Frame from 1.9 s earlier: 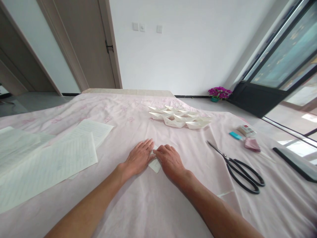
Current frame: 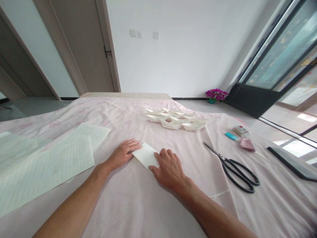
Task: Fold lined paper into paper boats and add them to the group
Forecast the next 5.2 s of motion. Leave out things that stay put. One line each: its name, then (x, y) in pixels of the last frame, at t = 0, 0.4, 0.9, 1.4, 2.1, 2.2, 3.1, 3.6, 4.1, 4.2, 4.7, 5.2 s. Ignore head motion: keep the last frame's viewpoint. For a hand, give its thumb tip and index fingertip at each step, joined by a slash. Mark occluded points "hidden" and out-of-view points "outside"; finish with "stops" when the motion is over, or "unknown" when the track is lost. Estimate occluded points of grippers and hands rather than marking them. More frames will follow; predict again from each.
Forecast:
small folded sheet of lined paper: (147, 157) (145, 156) (142, 150) (143, 149) (142, 147) (142, 146) (140, 144) stops
left hand: (134, 151)/(142, 146) (135, 146)/(138, 146) (130, 140)/(132, 144) (132, 153)/(138, 151) (124, 160)/(134, 157) (125, 160)/(134, 157) (126, 161)/(135, 156) (127, 161)/(136, 156) (128, 160)/(137, 157) stops
right hand: (151, 167)/(156, 160) (153, 160)/(152, 145) (147, 167)/(141, 160) (149, 164)/(143, 161) (148, 162)/(144, 161) (148, 158)/(147, 162) (150, 150)/(151, 151) (149, 148)/(152, 149) stops

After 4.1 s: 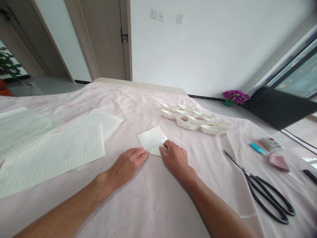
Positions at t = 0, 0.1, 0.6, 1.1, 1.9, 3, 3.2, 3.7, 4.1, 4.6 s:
right hand: (163, 147)/(165, 149) (163, 147)/(165, 149) (163, 146)/(164, 148) (163, 146)/(165, 147) (159, 149)/(162, 149) (157, 152)/(161, 148) (157, 151)/(161, 148) (159, 152)/(162, 149) (173, 154)/(172, 152) (177, 160)/(173, 160)

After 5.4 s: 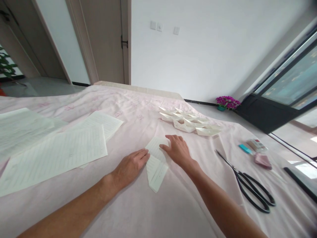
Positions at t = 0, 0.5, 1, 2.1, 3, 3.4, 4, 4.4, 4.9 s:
right hand: (162, 144)/(165, 138) (158, 145)/(158, 141) (163, 151)/(156, 149) (156, 151)/(155, 148) (158, 151)/(153, 151) (159, 150)/(154, 149) (159, 152)/(153, 150) stops

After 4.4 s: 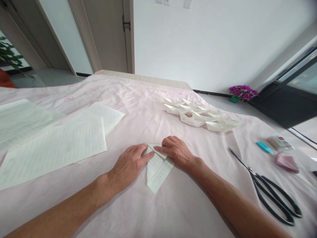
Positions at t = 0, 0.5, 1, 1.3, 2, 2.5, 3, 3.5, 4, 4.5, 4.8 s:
right hand: (161, 150)/(155, 148) (162, 150)/(155, 149) (162, 150)/(157, 149) (164, 153)/(159, 149) (165, 152)/(159, 149) (169, 155)/(159, 150) (167, 154)/(159, 149) (166, 155)/(158, 150) (166, 156)/(159, 150) (164, 162)/(159, 159) (165, 161)/(161, 161)

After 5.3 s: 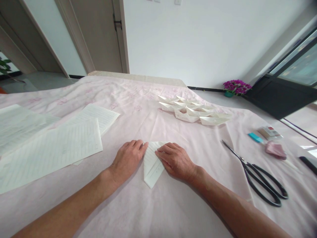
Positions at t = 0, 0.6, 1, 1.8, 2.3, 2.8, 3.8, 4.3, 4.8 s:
small folded sheet of lined paper: (154, 163) (154, 163) (155, 164) (157, 161) (159, 160) (164, 167) (161, 143) (157, 137) (158, 139)
left hand: (140, 151)/(147, 145) (141, 146)/(147, 142) (155, 156)/(159, 144) (153, 158)/(155, 143) (154, 151)/(151, 149) (155, 160)/(149, 158) (158, 154)/(154, 154) (159, 154)/(155, 153) (163, 158)/(156, 158)
right hand: (161, 158)/(157, 157) (161, 158)/(156, 157) (164, 155)/(158, 155) (171, 148)/(168, 142) (176, 149)/(176, 151) (170, 145)/(168, 137) (178, 146)/(181, 130) (165, 152)/(167, 155) (188, 136)/(183, 137)

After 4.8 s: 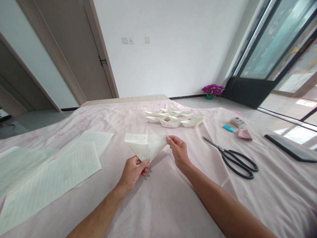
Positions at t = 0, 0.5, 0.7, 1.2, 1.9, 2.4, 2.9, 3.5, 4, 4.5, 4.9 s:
small folded sheet of lined paper: (146, 145) (155, 151) (158, 152) (143, 167) (143, 161) (143, 161) (143, 161) (143, 160) (141, 160) stops
left hand: (151, 160)/(148, 163) (153, 166)/(148, 169) (147, 157)/(143, 164) (135, 150)/(130, 157) (144, 170)/(145, 163) (139, 175)/(143, 164) (140, 177)/(142, 164) (138, 169)/(141, 164) (136, 167)/(139, 165) (130, 163)/(128, 167) (129, 164)/(124, 168)
right hand: (167, 138)/(165, 140) (159, 152)/(159, 148) (160, 152)/(160, 152) (159, 155)/(159, 152) (152, 168)/(150, 165) (153, 165)/(151, 165) (154, 165)/(151, 165) (154, 159)/(152, 160) (149, 161)/(148, 164) (149, 157)/(150, 159) (149, 156)/(151, 157)

